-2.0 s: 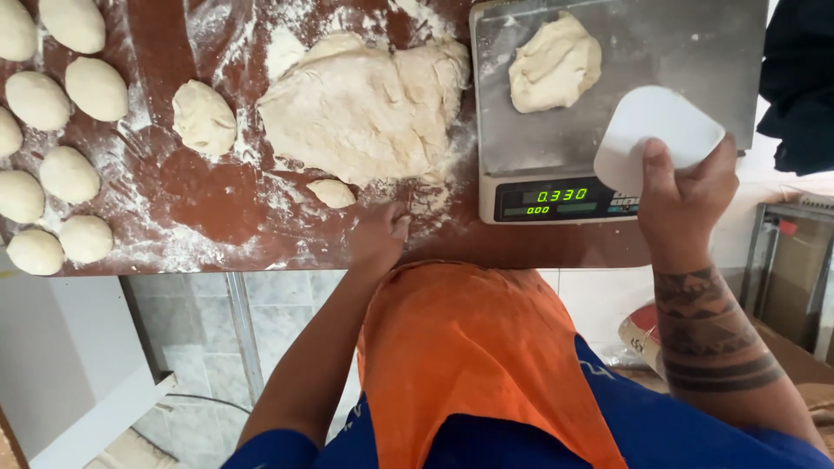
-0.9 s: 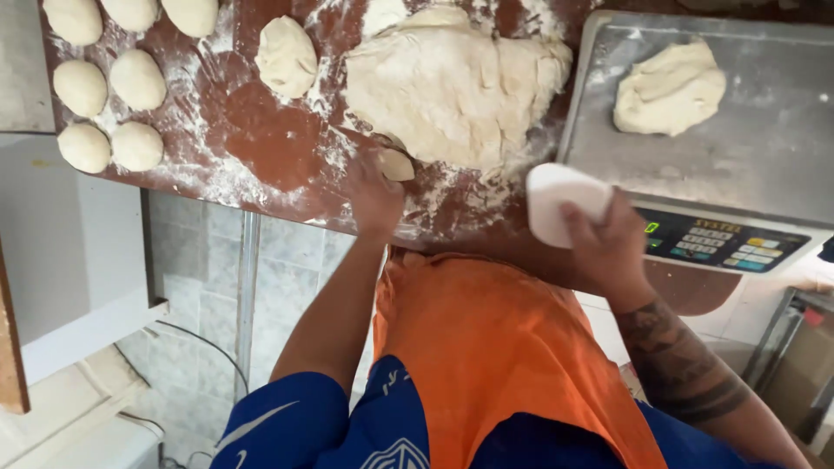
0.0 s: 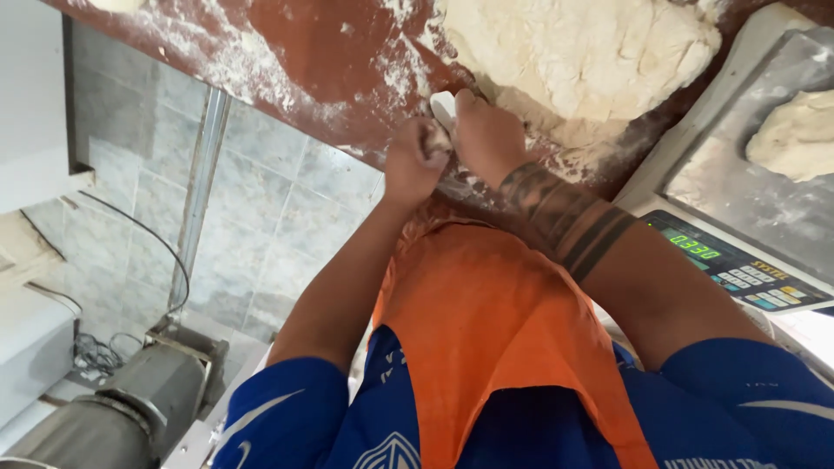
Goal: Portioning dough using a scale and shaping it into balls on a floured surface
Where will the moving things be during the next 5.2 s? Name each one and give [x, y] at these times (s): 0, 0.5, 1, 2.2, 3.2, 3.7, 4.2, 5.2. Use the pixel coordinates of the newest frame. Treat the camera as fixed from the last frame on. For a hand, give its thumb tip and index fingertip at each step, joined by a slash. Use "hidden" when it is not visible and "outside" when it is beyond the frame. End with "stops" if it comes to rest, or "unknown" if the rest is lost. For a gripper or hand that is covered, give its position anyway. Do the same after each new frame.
white plastic dough scraper: [444, 109] [636, 236] [736, 283] [532, 180] [604, 167] [725, 272] [733, 276] [824, 293]
small dough wedge: [435, 138] [448, 110] [448, 110] [465, 120] [464, 106] stops
small dough bit: hidden [525, 113] [730, 178] [730, 178] [730, 178] [730, 178] [730, 178] [738, 179]
left hand: [441, 154]/[432, 131] [586, 111]/[571, 121] outside/[805, 141] [457, 140]/[445, 117] [434, 126]/[437, 105] outside outside [728, 186]/[743, 179]
right hand: [455, 126]/[464, 111] [640, 241]/[663, 241] [744, 287]/[750, 292] [537, 176]/[552, 165] [612, 162]/[634, 169] [744, 277]/[744, 276] [749, 282]/[747, 281] outside

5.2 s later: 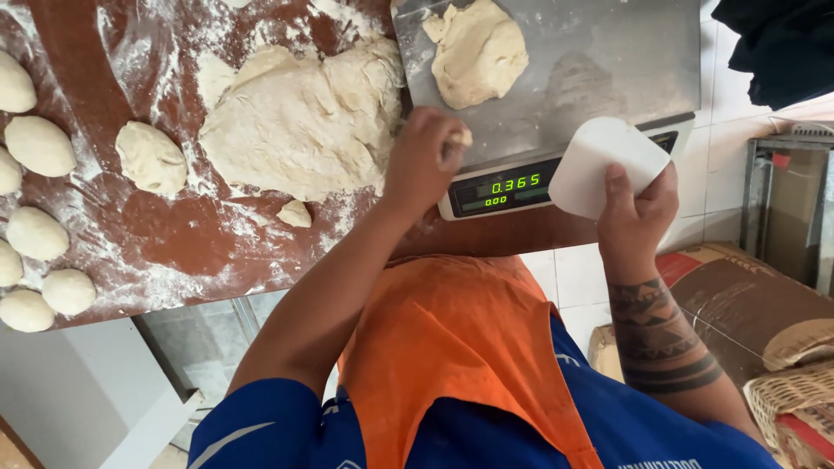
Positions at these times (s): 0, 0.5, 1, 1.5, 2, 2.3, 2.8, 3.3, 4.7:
white plastic dough scraper: [606, 167] [602, 173] [588, 158] [556, 172] [618, 161] [626, 172] [604, 146] [565, 166] [216, 185]
lumpy dough portion: [478, 53] [492, 50] [476, 66] [476, 66] [476, 66] [484, 47] [511, 53] [278, 174] [185, 243]
left hand: [458, 147]/[462, 135] [493, 104]/[475, 54] [323, 164]/[328, 193] [391, 193]/[384, 193] [386, 59]/[390, 54] [478, 62]/[463, 42] [544, 96]/[524, 22] [253, 165]/[265, 152] [255, 168]/[223, 131]
right hand: [616, 166]/[635, 148] [611, 174]/[632, 159] [601, 163]/[621, 137] [562, 173]/[587, 154] [628, 163]/[657, 140] [637, 171]/[661, 157] [616, 145]/[640, 123] [577, 167]/[587, 148] [208, 184]/[232, 173]

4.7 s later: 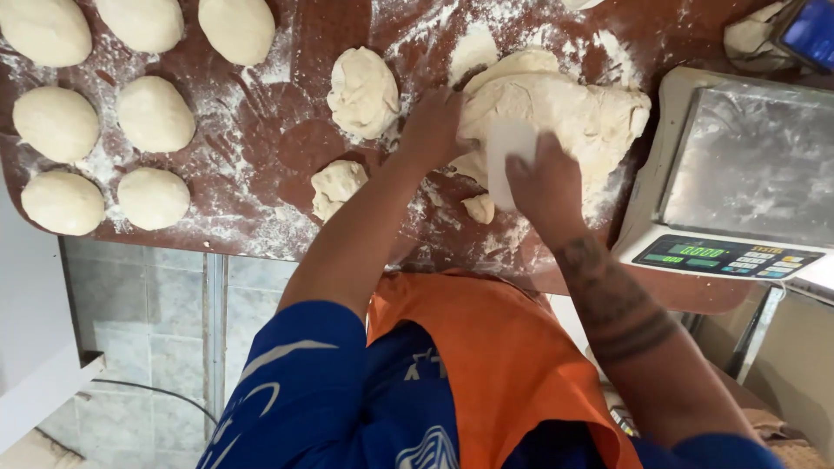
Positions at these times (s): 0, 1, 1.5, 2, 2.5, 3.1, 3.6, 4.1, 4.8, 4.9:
white plastic dough scraper: [509, 159] [474, 147] [530, 144] [760, 266] outside [809, 212] [743, 151] [740, 221] outside outside
rounded dough portion: hidden [462, 165] [398, 172] [668, 160] [757, 141] stops
small dough scrap: hidden hidden hidden hidden hidden hidden hidden [694, 244] [656, 238] [656, 238]
left hand: [480, 149]/[463, 100] [448, 163]/[452, 130] [415, 165]/[388, 143] [614, 177]/[601, 153] [628, 229]/[614, 209] [580, 269]/[562, 254] [601, 258]/[586, 254] [612, 223]/[599, 218] [638, 232]/[604, 223] [641, 242]/[604, 231]
right hand: [514, 156]/[530, 154] [474, 163]/[490, 154] [519, 141]/[546, 129] [751, 250]/[768, 254] outside [811, 217]/[829, 218] [747, 161]/[771, 164] [734, 222]/[736, 212] outside outside

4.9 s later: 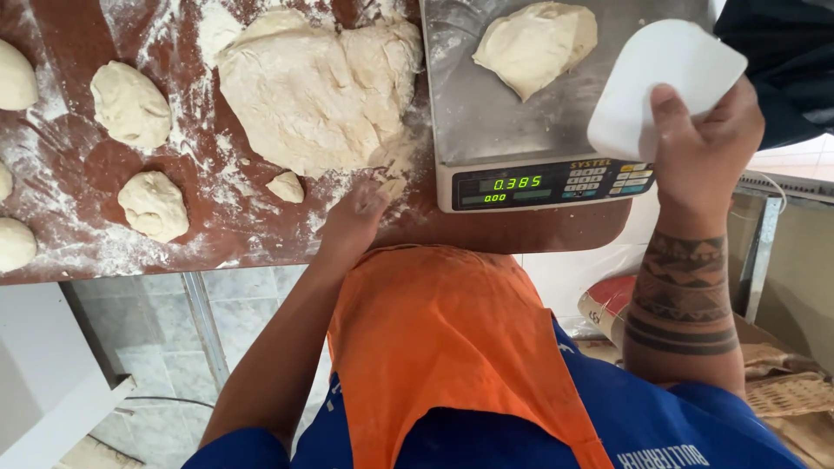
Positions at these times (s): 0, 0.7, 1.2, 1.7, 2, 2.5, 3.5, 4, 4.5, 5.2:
white plastic dough scraper: [662, 87] [522, 85] [445, 100] [551, 106] [617, 117] [663, 95] [591, 51] [456, 128] [412, 199] [362, 217]
rounded dough portion: [537, 46] [537, 46] [537, 46] [537, 46] [537, 46] [537, 46] [527, 43] [284, 172] [174, 13] [174, 13]
left hand: [387, 194]/[380, 188] [398, 192]/[394, 179] [375, 151]/[393, 144] [351, 184]/[359, 175] [395, 171]/[391, 161] [408, 179]/[396, 141] [410, 80]/[399, 58] [238, 149]/[275, 127] [109, 33]/[127, 29] [230, 217]/[248, 207]
right hand: [661, 85]/[690, 58] [549, 100]/[572, 88] [453, 110]/[482, 100] [549, 100]/[561, 73] [613, 110]/[634, 94] [664, 90]/[681, 63] [584, 24]/[608, 33] [455, 123]/[469, 111] [408, 196]/[437, 195] [358, 223]/[383, 205]

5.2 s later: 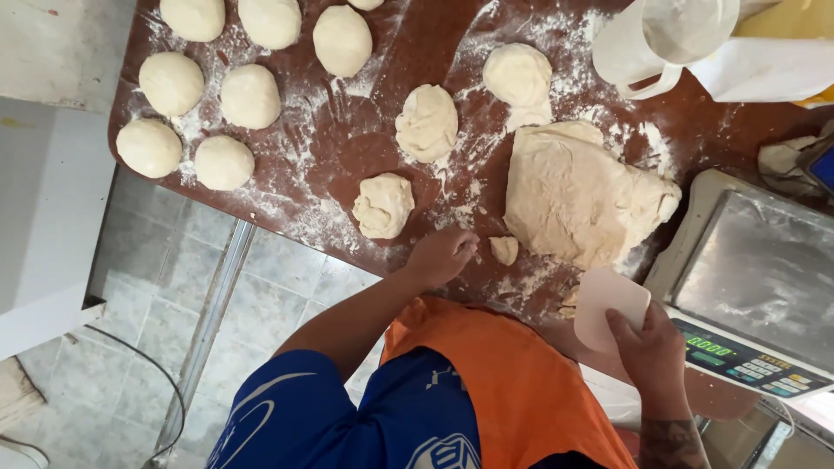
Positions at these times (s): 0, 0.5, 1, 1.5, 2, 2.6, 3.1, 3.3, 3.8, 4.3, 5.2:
white plastic dough scraper: [609, 309] [597, 306] [579, 297] [517, 164] [516, 198] [518, 199] [816, 335] outside outside [803, 350] [730, 374]
oblong dough portion: hidden hidden hidden [500, 190] [467, 203] [455, 213] [634, 247] [776, 297] [776, 297] [795, 301] [818, 268]
small dough scrap: [571, 297] [571, 297] [571, 297] [571, 297] [571, 297] [571, 297] [571, 297] [571, 297] [571, 297] [571, 297] [582, 284]
left hand: [475, 246]/[478, 241] [535, 181]/[533, 143] [549, 189]/[540, 155] [500, 195]/[497, 167] [462, 208]/[441, 170] [468, 201]/[472, 169] [697, 231]/[697, 207] outside/[817, 230] [576, 297]/[566, 313] [520, 300]/[507, 292] [579, 301]/[580, 274]
right hand: [614, 315]/[629, 308] [590, 310]/[616, 315] [575, 289]/[598, 292] [514, 182]/[533, 172] [511, 201]/[529, 199] [523, 197]/[533, 188] [832, 338]/outside outside outside [812, 361]/[821, 354] [736, 383]/[750, 387]

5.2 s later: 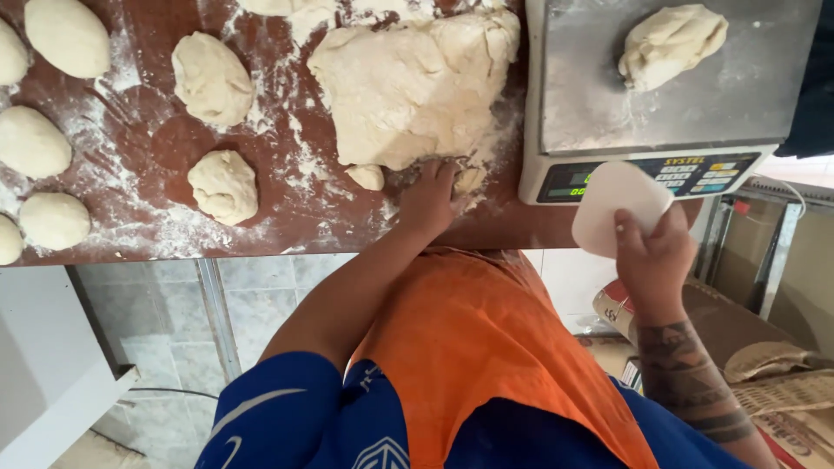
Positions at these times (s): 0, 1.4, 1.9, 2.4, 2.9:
white plastic dough scraper: [619, 208] [742, 147] [655, 176] [718, 182] [718, 200]
small dough scrap: [467, 179] [629, 111] [629, 111] [635, 98] [666, 49]
left hand: [462, 198]/[454, 170] [421, 225]/[403, 220] [472, 214]/[462, 198] [625, 115]/[620, 88] [671, 47]/[669, 23]
right hand: [624, 217]/[645, 213] [748, 158]/[768, 153] [668, 184]/[684, 168] [730, 184]/[744, 192] [731, 206]/[738, 204]

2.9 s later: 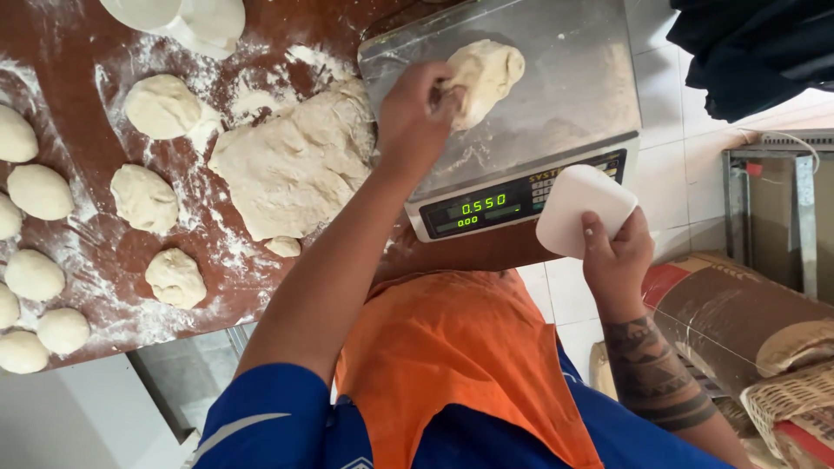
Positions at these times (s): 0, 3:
white plastic dough scraper: [582, 211] [377, 263]
oblong dough portion: [481, 81] [58, 7]
left hand: [457, 93]/[449, 73] [67, 17]/outside
right hand: [592, 216]/[607, 210] [370, 274]/[397, 259]

